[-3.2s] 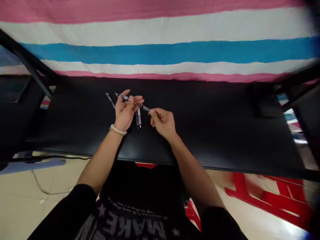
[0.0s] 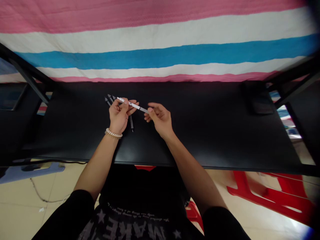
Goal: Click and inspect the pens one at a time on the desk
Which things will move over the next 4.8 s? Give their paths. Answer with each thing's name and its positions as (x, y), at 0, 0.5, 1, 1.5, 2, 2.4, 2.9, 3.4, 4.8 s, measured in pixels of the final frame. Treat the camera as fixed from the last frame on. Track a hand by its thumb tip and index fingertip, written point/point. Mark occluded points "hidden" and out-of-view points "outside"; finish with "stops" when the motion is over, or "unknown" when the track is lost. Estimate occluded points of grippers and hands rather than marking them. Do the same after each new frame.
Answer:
white click pen: (133, 105) (134, 105) (133, 105) (133, 105) (133, 105) (133, 106) (131, 107) (116, 104) (109, 110)
dark translucent click pen: (131, 120) (131, 120) (131, 120) (131, 120) (131, 120) (131, 120) (131, 120) (131, 120) (137, 110)
left hand: (129, 99)/(127, 101) (129, 99)/(128, 101) (126, 97)/(124, 101) (128, 98)/(126, 101) (128, 98)/(126, 101) (128, 98)/(126, 101) (123, 97)/(121, 93) (104, 94)/(103, 91) (99, 95)/(102, 99)
right hand: (145, 111)/(144, 108) (145, 111)/(146, 106) (144, 112)/(147, 110) (144, 111)/(142, 111) (145, 111)/(143, 111) (144, 112)/(143, 113) (144, 112)/(142, 117) (154, 105)/(149, 112) (142, 116)/(143, 115)

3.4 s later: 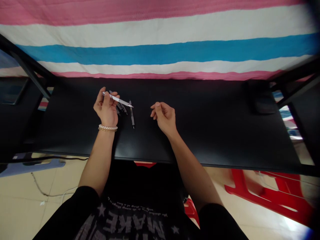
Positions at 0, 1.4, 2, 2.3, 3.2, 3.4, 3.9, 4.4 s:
white click pen: (118, 100) (111, 106) (105, 109) stops
dark translucent click pen: (132, 115) (139, 106) (137, 103) stops
left hand: (106, 90)/(105, 87) (101, 91)/(104, 94) (131, 97)/(128, 96) (131, 96)/(128, 97) (123, 93)/(122, 96) (132, 96)/(129, 98) (128, 95)/(126, 96) (129, 95)/(126, 97)
right hand: (157, 101)/(151, 109) (144, 113)/(144, 112) (146, 108)/(142, 110) (145, 110)/(144, 104) (149, 106)/(150, 104) (147, 107)/(148, 108) (145, 110)/(146, 106) (147, 108)/(146, 110)

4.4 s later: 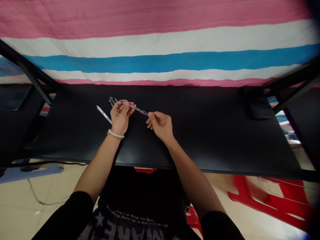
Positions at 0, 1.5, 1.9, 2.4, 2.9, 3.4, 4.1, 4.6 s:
dark translucent click pen: (137, 109) (138, 137) stops
dark translucent click pen: (114, 101) (114, 101) (114, 108) hidden hidden hidden hidden hidden
dark translucent click pen: (117, 101) (117, 101) (117, 101) (121, 112) (127, 114) (150, 125) (153, 130) (152, 131)
right hand: (147, 114)/(146, 115) (141, 120)/(141, 121) (138, 119)/(137, 116) (127, 114)/(127, 110) (133, 122)/(132, 121) (141, 150)/(147, 130) (137, 144)/(148, 132) (137, 144)/(147, 133)

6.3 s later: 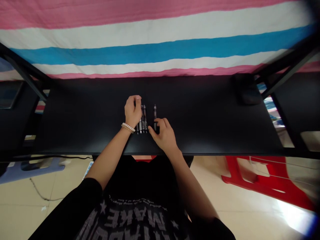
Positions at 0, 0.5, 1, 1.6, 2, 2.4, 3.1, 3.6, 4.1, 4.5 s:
dark translucent click pen: (155, 118) (149, 105) (138, 97) (137, 96) (138, 96) (137, 95) (138, 98) (137, 97) (136, 97) (120, 106)
left hand: (138, 96)/(141, 99) (140, 94)/(140, 92) (133, 93)/(130, 91) (132, 93)/(129, 93) (132, 93)/(130, 92) (128, 92)/(126, 90) (132, 93)/(131, 93) (132, 93)/(131, 92) (132, 92)/(130, 91) (101, 88)/(111, 96)
right hand: (151, 126)/(152, 122) (154, 114)/(155, 112) (148, 99)/(146, 101) (148, 100)/(148, 99) (150, 99)/(149, 99) (151, 99)/(151, 100) (149, 101)/(149, 100) (148, 102)/(147, 105) (149, 103)/(148, 112) (151, 100)/(148, 107)

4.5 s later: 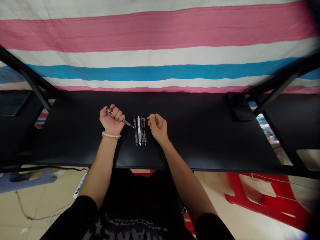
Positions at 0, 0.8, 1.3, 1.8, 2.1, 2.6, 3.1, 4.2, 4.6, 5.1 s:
dark translucent click pen: (145, 131) (144, 131) (147, 130) (147, 125) (138, 114) (138, 112) (138, 112) (137, 112) (137, 116) (115, 118)
dark translucent click pen: (121, 119) (108, 111) (116, 109) stops
left hand: (105, 101)/(113, 109) (114, 112)/(110, 106) (121, 105)/(120, 106) (142, 112)/(141, 109) (134, 107)/(133, 107) (132, 105)/(130, 107) (132, 105)/(130, 107) (131, 104)/(130, 106) (125, 101)/(129, 107) (98, 101)/(104, 107)
right hand: (151, 114)/(147, 120) (144, 126)/(144, 124) (148, 125)/(148, 125) (145, 122)/(146, 120) (147, 119)/(143, 120) (148, 118)/(148, 114) (150, 116)/(149, 115) (147, 118)/(146, 118) (145, 119)/(144, 126) (149, 117)/(148, 122)

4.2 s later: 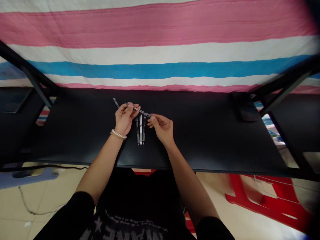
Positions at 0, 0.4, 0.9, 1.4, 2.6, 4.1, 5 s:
dark translucent click pen: (144, 130) (144, 130) (144, 130) (144, 129) (142, 112) stops
dark translucent click pen: (139, 111) (139, 115) (117, 116) hidden (115, 105) stops
left hand: (133, 103)/(132, 105) (127, 99)/(131, 106) (100, 99)/(105, 106) unknown
right hand: (149, 117)/(148, 117) (147, 118)/(146, 125) (151, 116)/(151, 121) (144, 133)/(143, 133) (150, 119)/(149, 116) (150, 117)/(151, 116) (149, 117)/(150, 118)

